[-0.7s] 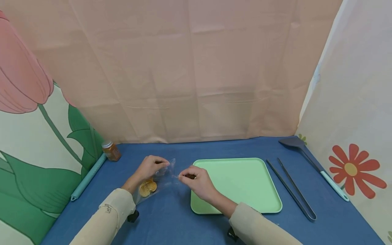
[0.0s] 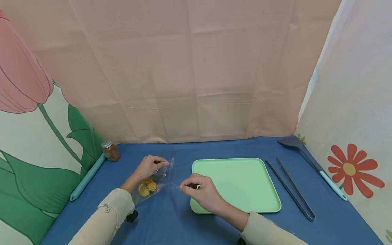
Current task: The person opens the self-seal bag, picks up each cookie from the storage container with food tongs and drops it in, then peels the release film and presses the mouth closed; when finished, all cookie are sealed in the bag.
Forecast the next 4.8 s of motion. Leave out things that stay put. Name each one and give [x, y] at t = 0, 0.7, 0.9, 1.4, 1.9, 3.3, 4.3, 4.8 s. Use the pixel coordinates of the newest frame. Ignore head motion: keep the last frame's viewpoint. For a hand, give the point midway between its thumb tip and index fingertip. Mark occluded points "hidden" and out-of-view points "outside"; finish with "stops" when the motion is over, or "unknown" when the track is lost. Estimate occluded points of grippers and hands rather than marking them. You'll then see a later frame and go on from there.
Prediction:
thin clear release film strip: [174, 185] [176, 190] [176, 192] [177, 198] [178, 203] [287, 190] [277, 179] [273, 175]
right hand: [177, 189] [182, 196] [183, 199] [184, 210] [183, 217] [289, 180] [276, 171] [274, 172]

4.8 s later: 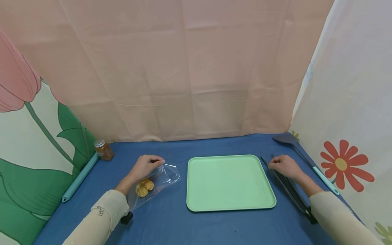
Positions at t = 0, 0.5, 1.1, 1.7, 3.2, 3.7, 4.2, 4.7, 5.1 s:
right hand: [269, 169] [267, 170] [266, 166] [251, 153] [162, 183] [160, 181] [161, 178] [160, 175] [160, 174]

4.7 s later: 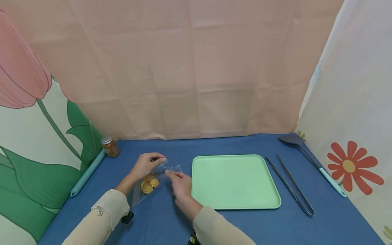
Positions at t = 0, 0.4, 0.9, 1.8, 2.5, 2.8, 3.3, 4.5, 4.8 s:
clear self-seal bag with cookies: [156, 180] [155, 179] [155, 177] [158, 163] [188, 151] [197, 152] [215, 150] [221, 145] [219, 147]
left hand: [163, 159] [163, 160] [159, 156] [138, 146] [162, 140] [173, 139] [188, 138] [192, 132] [191, 129]
right hand: [165, 173] [164, 172] [164, 175] [172, 155] [203, 136] [214, 136] [230, 137] [237, 129] [236, 128]

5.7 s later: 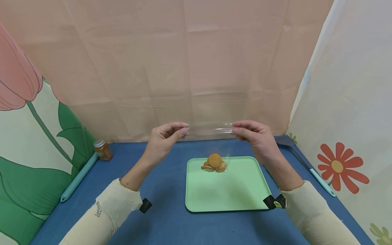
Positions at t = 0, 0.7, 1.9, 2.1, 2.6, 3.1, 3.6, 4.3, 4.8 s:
clear self-seal bag with cookies: [212, 148] [211, 151] [212, 153] [213, 153] [216, 152] [217, 153] [217, 155] [208, 159] [208, 160]
left hand: [185, 129] [182, 132] [183, 137] [186, 137] [191, 136] [193, 141] [200, 134] [198, 139] [198, 141]
right hand: [230, 128] [231, 130] [231, 134] [230, 134] [229, 133] [235, 137] [240, 140] [202, 140] [200, 142]

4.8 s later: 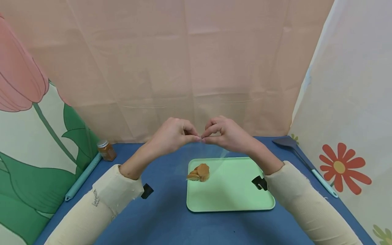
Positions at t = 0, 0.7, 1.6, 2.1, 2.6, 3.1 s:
left hand: [197, 141] [195, 140] [194, 138] [191, 137] [187, 136] [183, 136]
right hand: [200, 142] [205, 144] [218, 149] [224, 148] [227, 148] [228, 143]

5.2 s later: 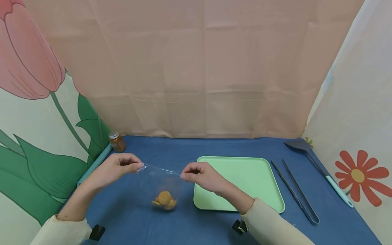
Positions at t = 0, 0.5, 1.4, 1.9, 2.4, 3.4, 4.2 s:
clear self-seal bag with cookies: [162, 188] [163, 178] [163, 175] [162, 175] [162, 175] [165, 171] [166, 171]
left hand: [140, 167] [147, 155] [151, 153] [140, 157] [143, 174] [148, 171] [150, 170]
right hand: [179, 177] [180, 159] [179, 155] [175, 164] [174, 174] [179, 175] [180, 175]

